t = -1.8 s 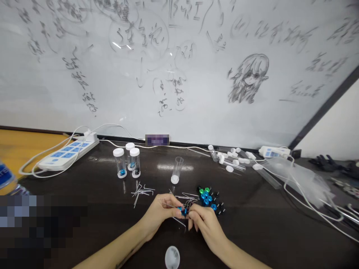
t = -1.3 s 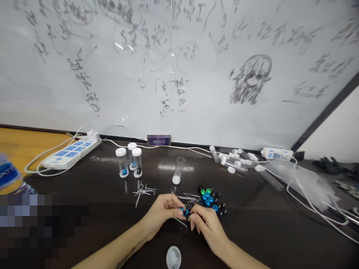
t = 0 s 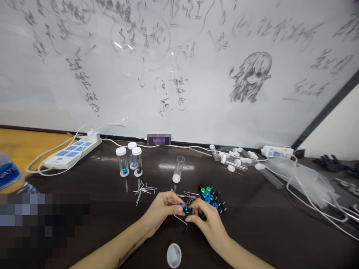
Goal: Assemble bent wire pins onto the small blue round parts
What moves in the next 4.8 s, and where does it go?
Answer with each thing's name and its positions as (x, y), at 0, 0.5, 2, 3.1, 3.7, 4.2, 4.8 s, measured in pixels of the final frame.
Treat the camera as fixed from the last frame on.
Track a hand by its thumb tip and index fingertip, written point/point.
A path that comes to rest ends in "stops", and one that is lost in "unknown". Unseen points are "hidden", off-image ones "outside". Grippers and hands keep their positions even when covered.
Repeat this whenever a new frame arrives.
right hand: (187, 212)/(192, 217) (188, 210)/(192, 226) (188, 210)/(192, 219) (195, 204)/(187, 209) (195, 202)/(190, 212) (188, 211)/(190, 205) (190, 208)/(190, 206)

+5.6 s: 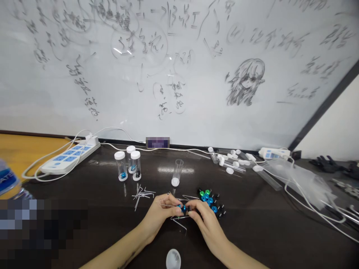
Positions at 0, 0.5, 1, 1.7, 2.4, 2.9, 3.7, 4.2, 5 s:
right hand: (190, 211)/(187, 208) (192, 209)/(188, 216) (189, 212)/(189, 215) (190, 212)/(187, 207) (191, 210)/(189, 218) (191, 210)/(187, 214) (190, 213)/(188, 211) (189, 217)/(190, 215) (188, 216)/(188, 215)

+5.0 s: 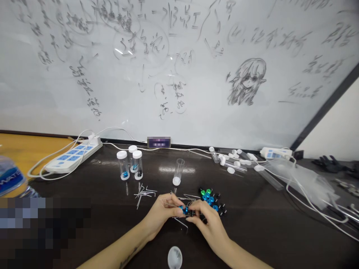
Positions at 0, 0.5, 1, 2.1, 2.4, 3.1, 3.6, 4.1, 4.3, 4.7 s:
right hand: (189, 215)/(190, 214) (190, 213)/(190, 213) (189, 214)/(191, 213) (190, 212)/(192, 217) (190, 213)/(192, 216) (190, 212)/(193, 223) (189, 213)/(192, 219) (189, 215)/(192, 216) (190, 213)/(194, 226) (189, 214)/(193, 222)

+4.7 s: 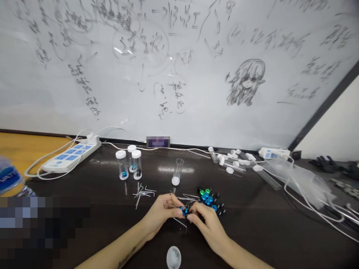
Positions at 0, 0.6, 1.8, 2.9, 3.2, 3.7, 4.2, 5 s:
right hand: (188, 213)/(192, 222) (190, 211)/(189, 214) (192, 208)/(192, 224) (190, 215)/(189, 208) (190, 213)/(191, 217) (187, 214)/(190, 215) (186, 213)/(188, 210) (190, 208)/(191, 220)

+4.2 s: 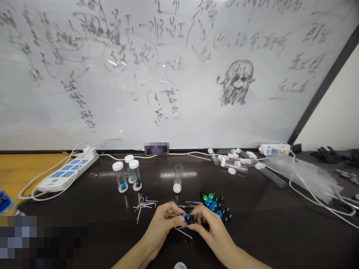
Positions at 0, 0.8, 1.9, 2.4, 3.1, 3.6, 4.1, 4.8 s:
right hand: (190, 222)/(192, 219) (194, 217)/(195, 230) (197, 216)/(199, 236) (195, 217)/(197, 235) (193, 221)/(192, 223) (193, 223)/(192, 220) stops

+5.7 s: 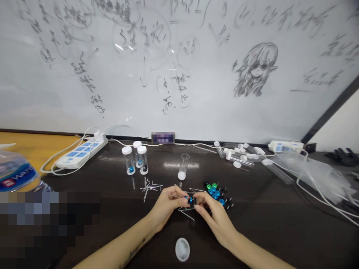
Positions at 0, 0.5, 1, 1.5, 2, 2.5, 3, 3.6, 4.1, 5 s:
right hand: (197, 204)/(194, 200) (196, 204)/(195, 208) (196, 206)/(195, 198) (197, 206)/(195, 201) (199, 200)/(198, 215) (196, 206)/(194, 204) (196, 206)/(195, 207) (197, 203)/(198, 212) (196, 204)/(195, 205) (194, 206)/(195, 205)

